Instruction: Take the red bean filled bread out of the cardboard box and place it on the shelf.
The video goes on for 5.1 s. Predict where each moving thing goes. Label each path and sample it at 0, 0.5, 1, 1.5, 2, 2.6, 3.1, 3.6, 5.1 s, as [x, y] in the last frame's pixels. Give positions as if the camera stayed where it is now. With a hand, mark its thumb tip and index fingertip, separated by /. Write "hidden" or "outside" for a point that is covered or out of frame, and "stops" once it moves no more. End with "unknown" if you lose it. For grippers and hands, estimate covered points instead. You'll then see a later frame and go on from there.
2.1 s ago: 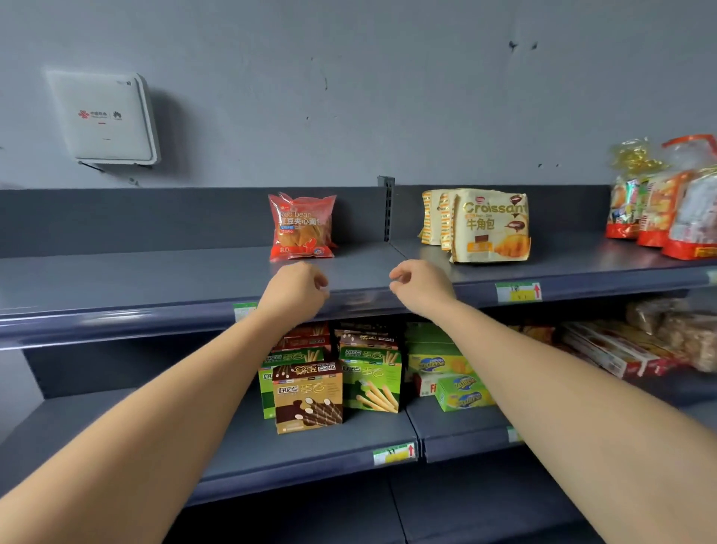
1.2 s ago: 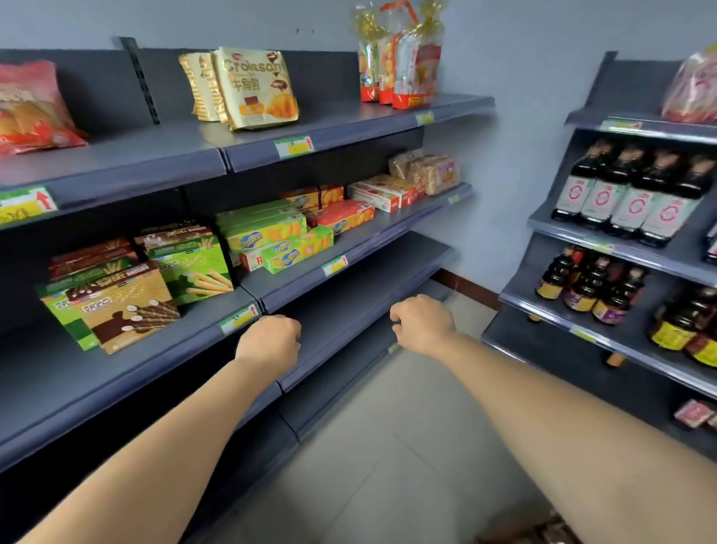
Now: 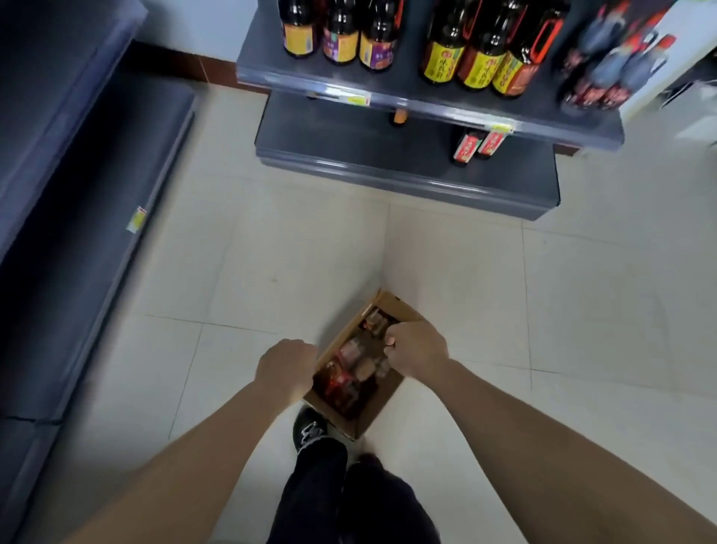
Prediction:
red bean bread in red packet: [334, 378] [334, 378] [336, 367] [370, 346] [373, 338] [388, 336] [381, 299] [330, 254] hidden
layer toast in clear packet: [351, 351] [351, 351] [351, 351] [351, 351] [353, 352] [366, 357] [351, 311] [290, 266] hidden
left hand: [303, 362]/[308, 360] [337, 382]/[336, 383] [327, 395]/[326, 392] [347, 378]/[346, 365] [357, 357]/[346, 356] [375, 362]/[352, 356] [354, 311]/[347, 307] [275, 269]/[268, 260] unknown
right hand: [386, 346]/[387, 345] [364, 366]/[372, 370] [328, 375]/[338, 370] [375, 346]/[385, 345] [374, 337]/[386, 335] [385, 339]/[400, 332] [383, 305]/[391, 299] [333, 258]/[345, 251] unknown

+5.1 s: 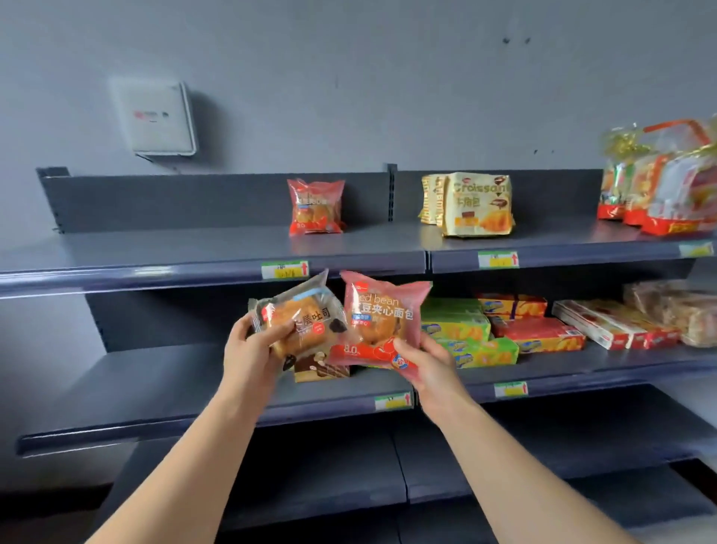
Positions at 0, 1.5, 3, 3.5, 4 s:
red bean bread in red packet: [381, 322] [310, 212] stops
layer toast in clear packet: [298, 321] [251, 203] [247, 207] [245, 206] [240, 211]
left hand: [294, 326]/[278, 311] [245, 201]/[229, 190] [244, 218]/[239, 203] [236, 217]/[229, 205] [234, 231]/[238, 226]
right hand: [389, 341]/[393, 331] [325, 222]/[337, 208] [261, 209]/[265, 195] [265, 213]/[265, 202] [256, 234]/[258, 223]

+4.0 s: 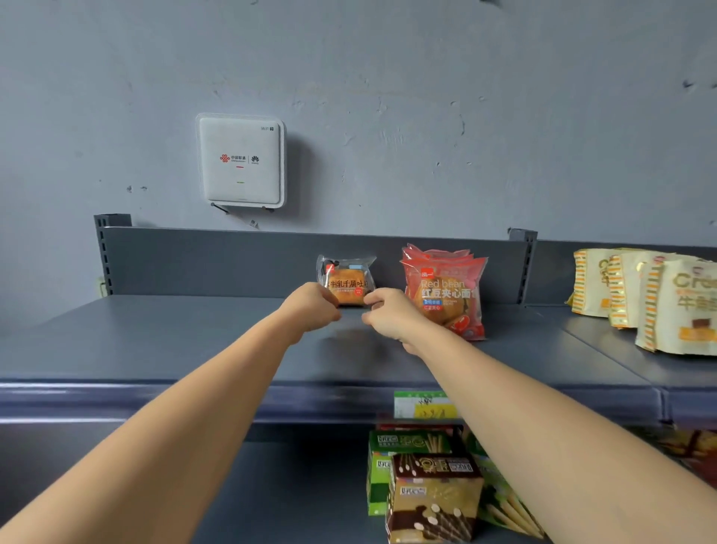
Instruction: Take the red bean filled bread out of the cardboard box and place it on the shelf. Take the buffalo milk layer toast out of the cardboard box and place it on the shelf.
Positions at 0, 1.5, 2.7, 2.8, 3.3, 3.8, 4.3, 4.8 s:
left hand: [337, 310]/[338, 302] outside unknown

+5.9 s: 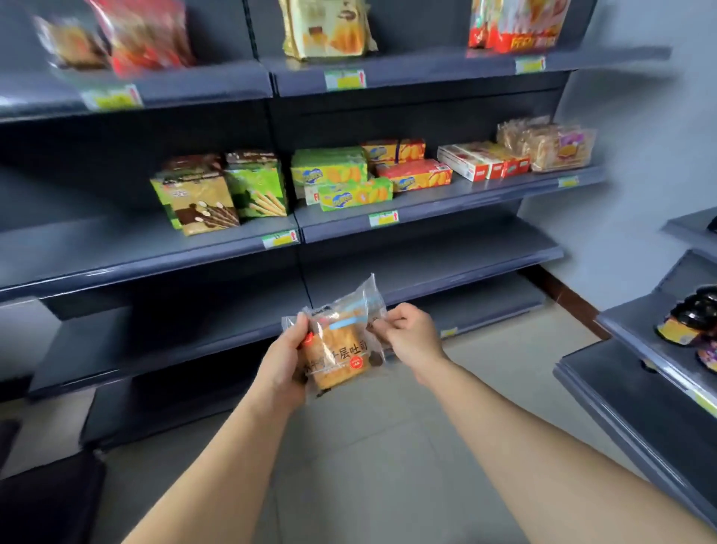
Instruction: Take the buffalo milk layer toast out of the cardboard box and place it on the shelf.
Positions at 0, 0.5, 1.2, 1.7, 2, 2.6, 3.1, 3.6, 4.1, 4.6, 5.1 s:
layer toast in clear packet: [334, 352] [57, 235] outside outside [14, 47] [47, 60] [46, 58] [30, 48] [14, 42] stops
layer toast in clear packet: [360, 319] [136, 190] [33, 31] [33, 16] [51, 28] [81, 41] stops
left hand: [305, 316]/[329, 327] [11, 189]/[14, 222] outside outside outside [1, 14]/[7, 28] outside/[0, 31] outside outside [31, 110]/[37, 116] [158, 221]/[164, 225]
right hand: [373, 323]/[380, 324] [165, 185]/[170, 188] [56, 31]/[67, 34] [57, 23]/[56, 21] [77, 38]/[66, 34] [97, 54]/[100, 52] [92, 54]/[100, 48] [82, 53]/[88, 51] [77, 50]/[79, 56] [121, 114]/[125, 115] [240, 215]/[244, 209]

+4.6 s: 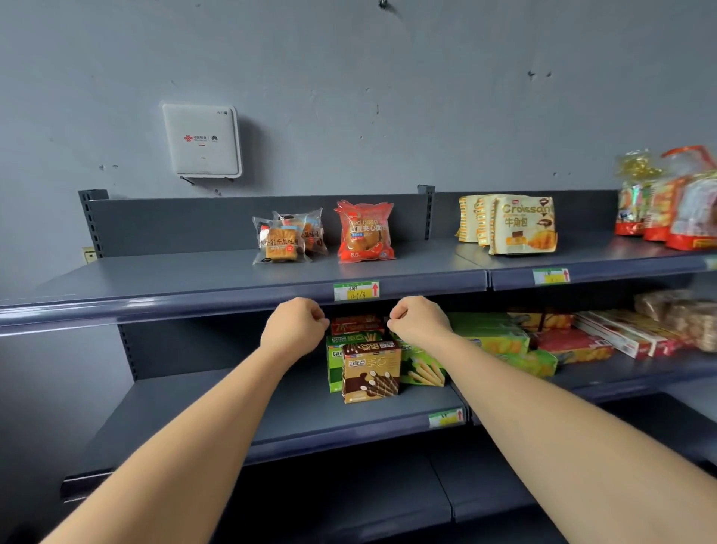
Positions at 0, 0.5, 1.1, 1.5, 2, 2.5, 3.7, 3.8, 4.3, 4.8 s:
left hand: [324, 317]/[322, 319] [436, 446]/[433, 448] outside outside outside outside outside outside outside outside
right hand: [391, 318]/[390, 317] [542, 455]/[534, 441] outside outside outside outside outside outside outside outside

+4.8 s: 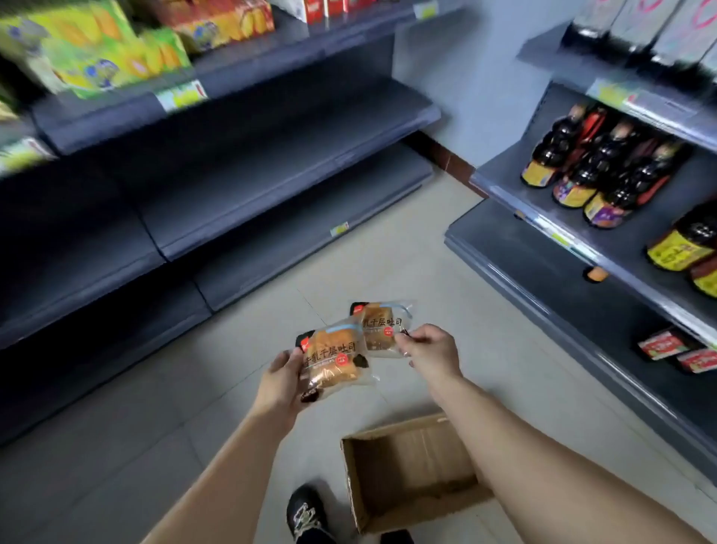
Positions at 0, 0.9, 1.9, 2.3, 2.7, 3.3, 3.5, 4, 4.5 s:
layer toast in clear packet: [333, 359] outside hidden hidden outside outside outside outside outside
layer toast in clear packet: [382, 326] outside hidden outside outside outside outside outside outside
left hand: [299, 352]/[309, 358] outside unknown
right hand: [392, 338]/[406, 344] outside unknown

